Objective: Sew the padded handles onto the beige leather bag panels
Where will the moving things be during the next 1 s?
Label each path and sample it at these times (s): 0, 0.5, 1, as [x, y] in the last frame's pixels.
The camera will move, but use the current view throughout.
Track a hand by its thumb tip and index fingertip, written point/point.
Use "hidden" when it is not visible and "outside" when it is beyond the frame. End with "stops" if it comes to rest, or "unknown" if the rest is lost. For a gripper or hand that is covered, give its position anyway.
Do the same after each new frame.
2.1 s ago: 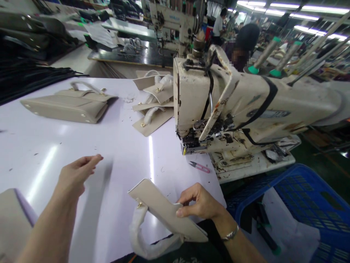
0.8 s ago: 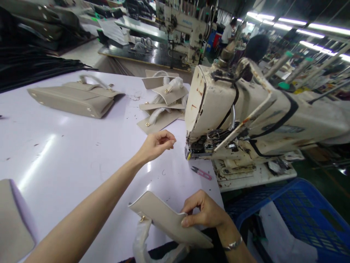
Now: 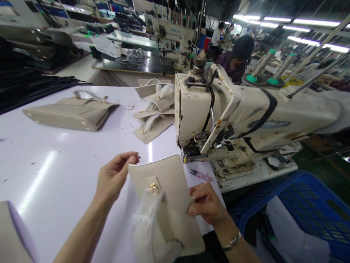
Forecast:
beige leather panel with padded handle: [166, 208] [158, 206] [163, 173]
right hand: [185, 216]/[184, 207] [170, 208]/[168, 202] [178, 166]/[177, 167]

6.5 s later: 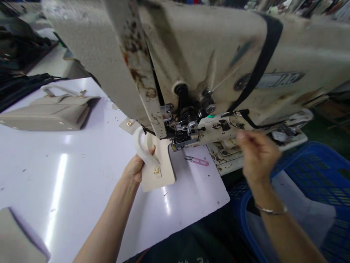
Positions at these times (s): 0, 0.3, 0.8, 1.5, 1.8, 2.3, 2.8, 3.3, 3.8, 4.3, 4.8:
beige leather panel with padded handle: [156, 161] [159, 162] [158, 162] [158, 162] [158, 161] [157, 159] [158, 159] [158, 158] [157, 157] [160, 159] [160, 154]
left hand: [157, 148]/[161, 146] [159, 149]/[166, 149] [156, 147]/[164, 145] [163, 145]/[167, 142] [163, 145]/[165, 140] [162, 143]/[164, 138] [162, 143]/[162, 139] [162, 142]/[164, 138] [161, 144]/[164, 138] [162, 143]/[164, 140] [168, 145]/[166, 141]
right hand: [227, 139]/[224, 138] [165, 147]/[165, 158] [167, 147]/[169, 158] [167, 147]/[168, 157] [167, 145]/[169, 157] [166, 143]/[169, 155] [166, 142]/[166, 151] [165, 143]/[165, 148] [168, 152]/[166, 152] [171, 151]/[168, 149] [177, 150]/[172, 147]

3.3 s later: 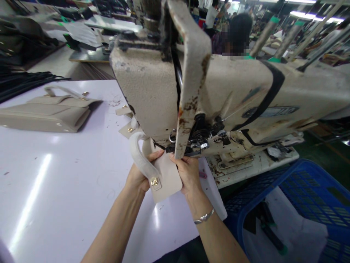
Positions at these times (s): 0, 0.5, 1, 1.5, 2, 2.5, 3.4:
beige leather panel with padded handle: [160, 169] [159, 168] [162, 171] [163, 166] [164, 168] [165, 168] [160, 160]
left hand: [165, 153]/[166, 148] [164, 155]/[166, 149] [165, 154]/[166, 151] [171, 157]/[169, 152] [172, 158]/[165, 152] [172, 156]/[167, 151] [168, 151]/[165, 146]
right hand: [169, 154]/[168, 159] [171, 164]/[168, 163] [175, 163]/[170, 160] [180, 162]/[175, 159] [183, 161]/[179, 155] [184, 159]/[182, 161] [179, 159]/[174, 152]

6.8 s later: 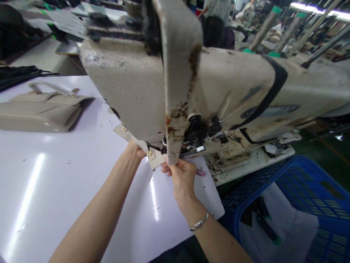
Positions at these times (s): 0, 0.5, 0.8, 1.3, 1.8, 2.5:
beige leather panel with padded handle: [145, 146] [143, 145] [141, 144] [137, 146] [134, 158] [143, 177]

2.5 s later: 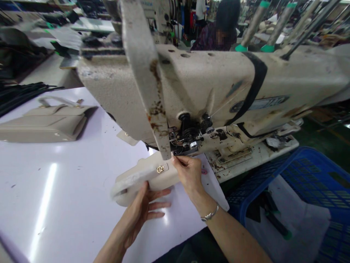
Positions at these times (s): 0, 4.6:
beige leather panel with padded handle: [147, 177] [135, 196]
left hand: [152, 184]/[159, 187] [164, 154]/[163, 164]
right hand: [173, 157]/[168, 164] [167, 153]/[162, 161]

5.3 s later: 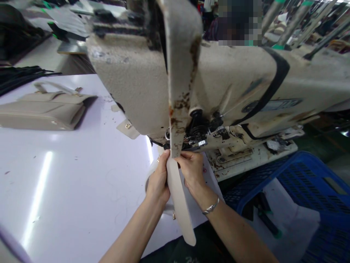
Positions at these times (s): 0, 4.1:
beige leather panel with padded handle: [178, 196] [158, 207]
left hand: [169, 152]/[172, 154] [140, 228]/[131, 201]
right hand: [172, 152]/[170, 154] [170, 177]/[163, 178]

